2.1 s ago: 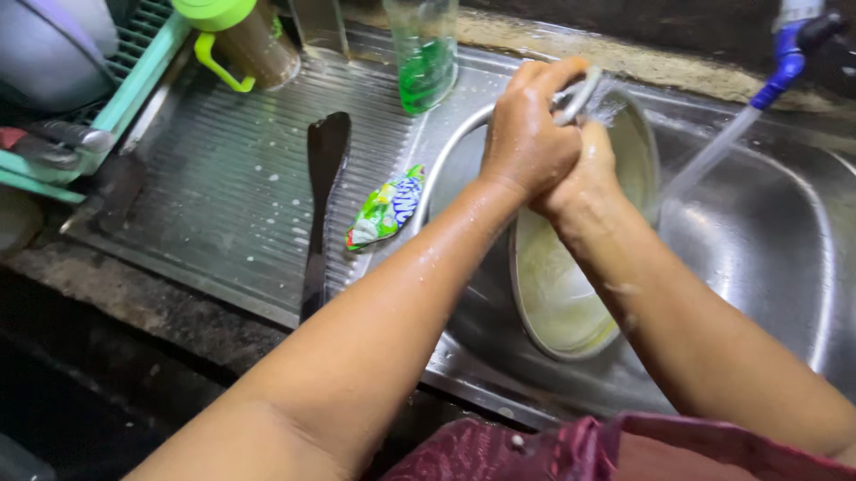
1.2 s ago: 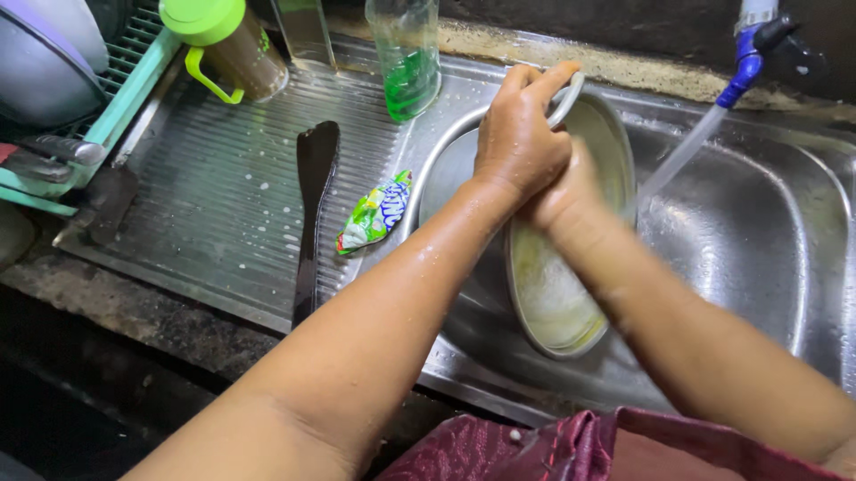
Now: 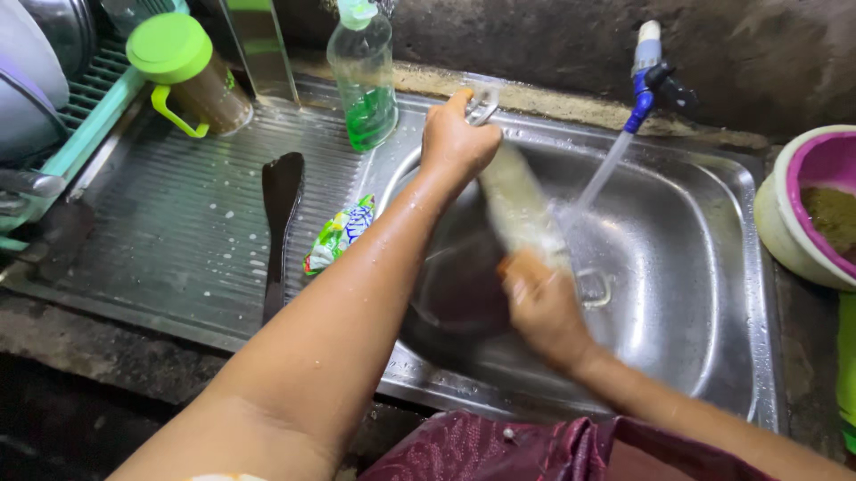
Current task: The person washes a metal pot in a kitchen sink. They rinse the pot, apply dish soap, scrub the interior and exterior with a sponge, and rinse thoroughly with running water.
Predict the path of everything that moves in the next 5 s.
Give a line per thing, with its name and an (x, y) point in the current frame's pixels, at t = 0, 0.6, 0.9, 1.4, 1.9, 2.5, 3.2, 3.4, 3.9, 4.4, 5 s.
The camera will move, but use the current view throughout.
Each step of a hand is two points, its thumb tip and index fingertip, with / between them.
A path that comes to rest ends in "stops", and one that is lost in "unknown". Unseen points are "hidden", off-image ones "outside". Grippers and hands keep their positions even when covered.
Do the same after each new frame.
metal pot with two handles: (481, 234) (545, 235) (597, 235) (596, 244) (588, 240) (588, 240) (588, 240) (588, 240) (588, 240) (588, 240) (604, 238)
left hand: (486, 125)/(466, 89) (513, 49)/(480, 61) (532, 131)/(511, 163) (514, 270)/(493, 245) (551, 234)/(565, 244) (606, 176)/(625, 180) (602, 176)/(618, 177) (590, 180)/(606, 180) (582, 183)/(599, 183) (545, 237)/(542, 236) (551, 286)/(520, 289)
right hand: (512, 268)/(505, 269) (653, 173)/(630, 171) (577, 277)/(584, 236) (568, 338)/(562, 335) (586, 259)/(570, 245) (598, 190)/(594, 180) (607, 179)/(598, 172) (590, 187)/(587, 179) (584, 175)/(575, 171) (605, 266)/(589, 261) (578, 305)/(581, 327)

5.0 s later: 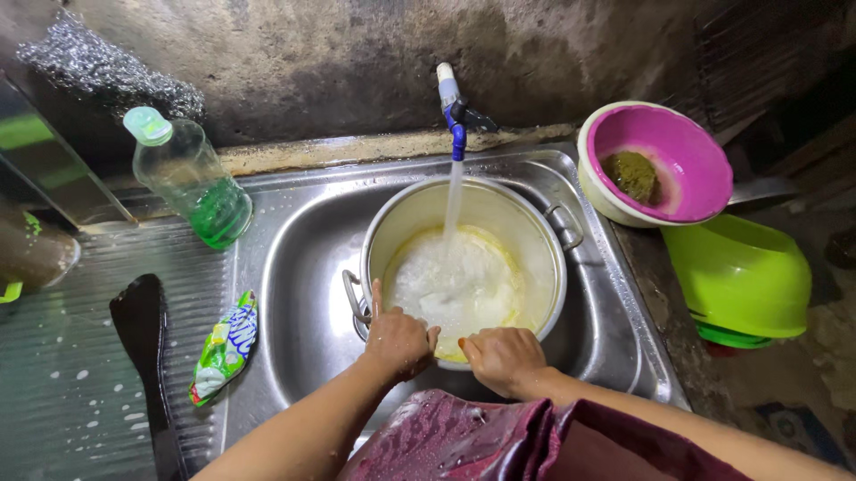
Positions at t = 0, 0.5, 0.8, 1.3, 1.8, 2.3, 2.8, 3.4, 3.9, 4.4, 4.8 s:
black tap lever: (459, 112) (459, 112) (459, 112) (459, 112) (459, 112) (459, 112) (470, 120) (467, 128) stops
left hand: (437, 330)/(413, 342) (437, 334)/(417, 340) (437, 335)/(420, 337) (436, 335)/(421, 340) (435, 334)/(420, 341) (381, 312)/(374, 283) (357, 293)/(353, 308) (358, 295)/(352, 307) (355, 294)/(357, 300) stops
right hand: (464, 341)/(476, 358) (463, 351)/(475, 363) (462, 349)/(474, 363) (463, 351)/(474, 364) (462, 350)/(473, 362) (463, 346)/(475, 349) (493, 129)/(493, 119) (489, 139)/(480, 129) (477, 136)/(476, 130) (473, 137)/(475, 131) (469, 132)/(475, 134)

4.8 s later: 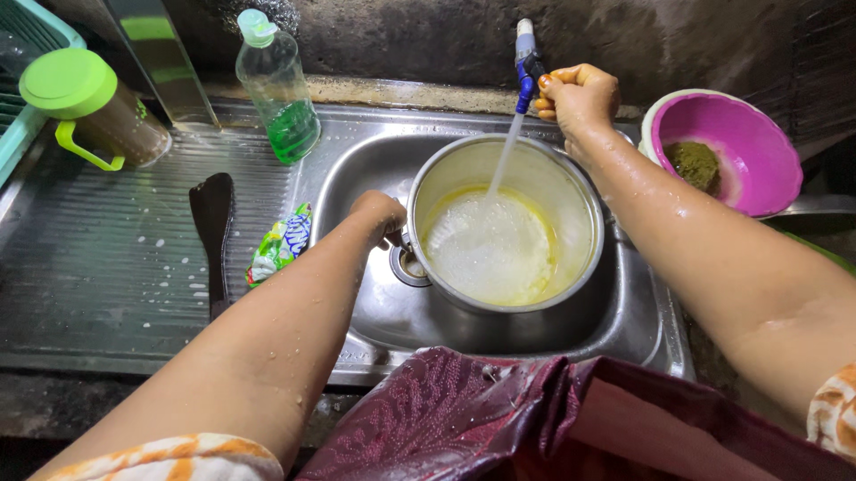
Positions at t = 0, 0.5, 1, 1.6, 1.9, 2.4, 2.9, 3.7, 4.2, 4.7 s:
metal pot with two handles: (506, 223) (504, 223) (505, 223) (505, 221) (498, 217) (410, 221) (380, 222) stops
black tap lever: (538, 71) (537, 72) (539, 68) (549, 58) (540, 60) stops
left hand: (396, 219)/(401, 230) (395, 216)/(400, 226) (397, 218)/(399, 226) (396, 219)/(392, 225) (398, 214)/(395, 225) (334, 153)/(339, 147) (337, 147)/(340, 135) (331, 148)/(333, 135) (335, 148)/(332, 138) (333, 150)/(336, 131)
right hand: (543, 77)/(549, 80) (542, 77)/(547, 79) (545, 76)/(551, 78) (573, 58)/(574, 57) (566, 160)/(585, 147) (509, 230)/(504, 229) (404, 224)/(380, 209) (433, 264)/(439, 270) (343, 211)/(331, 220) (452, 256)/(448, 254)

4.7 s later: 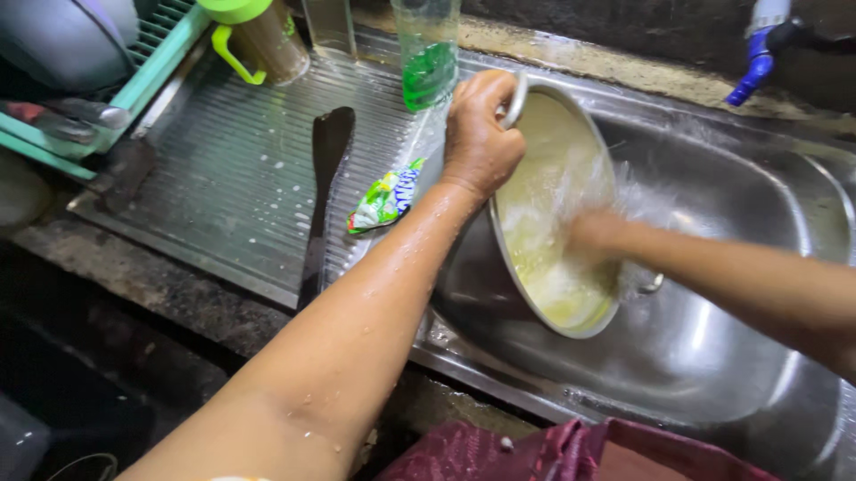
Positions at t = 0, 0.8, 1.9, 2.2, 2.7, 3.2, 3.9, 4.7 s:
metal pot with two handles: (528, 214) (529, 210) (553, 202) (574, 208) (559, 192) (509, 196) (542, 215) (613, 150)
white plastic bowl: outside outside outside outside outside (701, 300) stops
left hand: (502, 120)/(513, 98) (513, 119)/(525, 93) (539, 108)/(546, 93) (559, 108)/(569, 99) (509, 80)/(523, 73) (467, 76)/(480, 72) (502, 91)/(517, 87) outside
right hand: (587, 260)/(582, 255) (503, 215)/(477, 217) (568, 288)/(557, 294) outside (785, 221)/(806, 206) (835, 187)/outside outside (607, 228)/(619, 208)

